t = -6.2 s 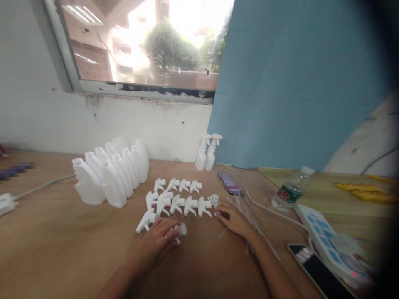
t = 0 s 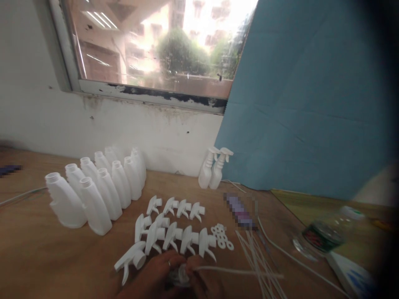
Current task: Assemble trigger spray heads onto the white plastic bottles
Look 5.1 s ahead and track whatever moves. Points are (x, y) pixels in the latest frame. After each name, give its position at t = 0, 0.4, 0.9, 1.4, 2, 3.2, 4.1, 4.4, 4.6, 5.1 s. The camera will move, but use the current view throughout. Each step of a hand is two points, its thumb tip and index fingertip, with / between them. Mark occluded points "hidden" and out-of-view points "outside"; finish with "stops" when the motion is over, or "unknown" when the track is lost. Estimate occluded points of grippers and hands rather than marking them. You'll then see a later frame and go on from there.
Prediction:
white trigger spray head: (181, 276) (180, 279) (179, 282) (179, 281) (179, 279) (178, 282) (181, 284) outside outside (258, 239)
thin plastic dip tube: (237, 272) (234, 258) (218, 252) (206, 251) (218, 247) (188, 249) (193, 248) (160, 223) (171, 234) (210, 216)
left hand: (176, 288)/(187, 268) (177, 291)/(187, 274) (176, 295)/(185, 272) (178, 295)/(185, 272) (180, 293)/(186, 274) (181, 293)/(185, 279) (182, 298)/(185, 278) outside/(182, 294) outside (101, 205)/(74, 196)
right hand: (191, 272)/(185, 273) (193, 275)/(186, 276) (190, 277)/(185, 282) (188, 274)/(185, 279) (189, 278)/(187, 282) (182, 274)/(187, 284) (190, 288)/(186, 275) outside outside (248, 243)/(245, 233)

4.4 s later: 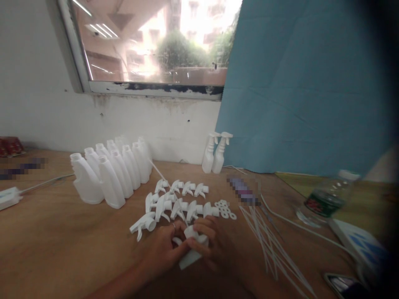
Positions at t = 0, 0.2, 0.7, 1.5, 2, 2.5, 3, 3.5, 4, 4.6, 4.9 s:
white trigger spray head: (192, 248) (195, 264) (255, 197) (242, 197) (230, 211) (223, 218) (222, 222) stops
white plastic bottle: (112, 184) (112, 184) (112, 184) (136, 199) (152, 208) (168, 213) (169, 216) stops
thin plastic dip tube: (167, 188) (177, 195) (211, 184) (198, 199) (205, 212) hidden hidden hidden hidden hidden hidden
left hand: (194, 240)/(189, 241) (195, 252)/(191, 250) (117, 176)/(95, 168) (147, 207)/(150, 190) (162, 222)/(170, 203) (180, 229)/(189, 212) (179, 232)/(188, 216) (180, 236)/(189, 216) stops
right hand: (203, 246)/(190, 245) (204, 250)/(194, 246) (246, 201)/(244, 194) (243, 199)/(239, 200) (224, 213)/(221, 211) (216, 222)/(213, 212) (212, 223)/(213, 216) (211, 228)/(214, 216) (211, 226)/(212, 221) (211, 232)/(211, 221) (210, 233)/(212, 218)

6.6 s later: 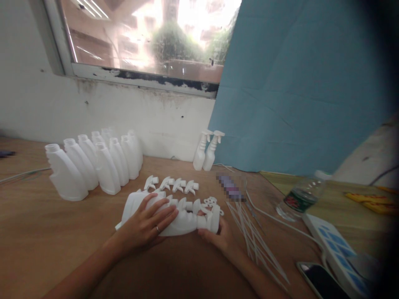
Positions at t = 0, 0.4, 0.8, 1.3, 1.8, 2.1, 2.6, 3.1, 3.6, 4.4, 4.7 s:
white trigger spray head: (211, 220) (213, 222) (215, 224) (216, 223) (212, 224) (212, 224) (214, 222) (215, 158) (191, 134) (197, 137) (197, 137)
white plastic bottle: (158, 214) (159, 216) (159, 217) (159, 217) (155, 214) (155, 216) (161, 211) (179, 163) (187, 155) (192, 157) (192, 157)
left hand: (168, 235)/(177, 213) (169, 239)/(178, 216) (169, 240)/(178, 217) (171, 238)/(180, 217) (192, 234)/(198, 204) (189, 235)/(200, 207) (194, 233)/(202, 202) (175, 171)/(176, 157) (188, 157)/(184, 156) (197, 183)/(196, 177) (183, 224)/(190, 209)
right hand: (199, 229)/(199, 214) (198, 231)/(200, 216) (201, 229)/(202, 218) (202, 227)/(204, 220) (199, 226)/(200, 221) (198, 227)/(200, 224) (201, 224)/(202, 217) (228, 201)/(231, 186) (209, 228)/(200, 219) (219, 212)/(212, 211) (222, 205)/(214, 203)

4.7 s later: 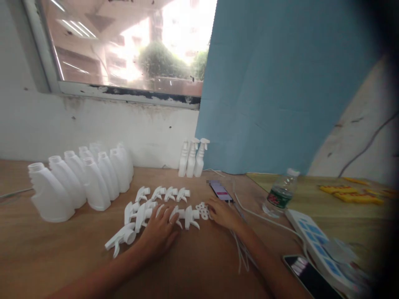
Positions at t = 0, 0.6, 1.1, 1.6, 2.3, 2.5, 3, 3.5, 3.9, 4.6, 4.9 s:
white trigger spray head: (121, 238) (123, 234) (171, 259) (172, 245) (168, 242) (170, 242) (171, 248) (170, 246) (175, 247) stops
small white ring gasket: hidden hidden hidden (191, 211) (175, 237) (175, 237) hidden hidden hidden hidden hidden
left hand: (175, 231)/(181, 216) (129, 244)/(133, 225) (169, 273)/(176, 260) (173, 255)/(177, 244) (173, 252)/(179, 236) (173, 251)/(175, 238) (173, 257)/(177, 247) (174, 256)/(177, 246) (175, 256)/(180, 246) (175, 256)/(176, 248) (175, 257)/(175, 248)
right hand: (212, 209)/(205, 208) (211, 217)/(207, 206) (212, 215)/(211, 217) (198, 218)/(192, 215) (181, 250)/(173, 240) (181, 251)/(176, 240) (180, 252)/(173, 243) (180, 252)/(174, 245) (182, 254)/(173, 244) (218, 205)/(218, 205) (219, 209)/(218, 208)

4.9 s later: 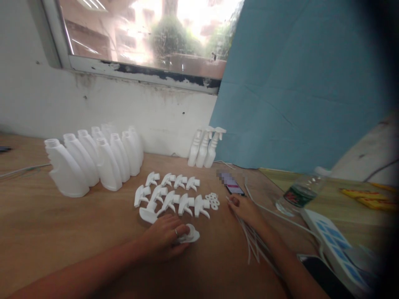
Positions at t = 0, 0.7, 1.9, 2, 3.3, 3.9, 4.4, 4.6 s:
white trigger spray head: (188, 235) (190, 235) (188, 234) (188, 234) (187, 235) (199, 228) (249, 185) (246, 186)
thin plastic dip tube: (242, 221) (258, 223) (208, 188) (208, 188) (195, 193) (188, 176) (208, 177) (208, 178)
left hand: (186, 243)/(187, 235) (186, 244)/(187, 235) (185, 244)/(192, 224) (185, 244)/(192, 225) (187, 244)/(192, 225) (167, 215)/(170, 197) (119, 168)/(94, 157) (121, 170)/(103, 158)
right hand: (230, 202)/(228, 201) (246, 186)/(246, 183) (192, 217)/(194, 223) (192, 218)/(193, 224) (192, 226)/(192, 229) (205, 224)/(199, 212) (248, 185)/(244, 184) (246, 186)/(240, 186)

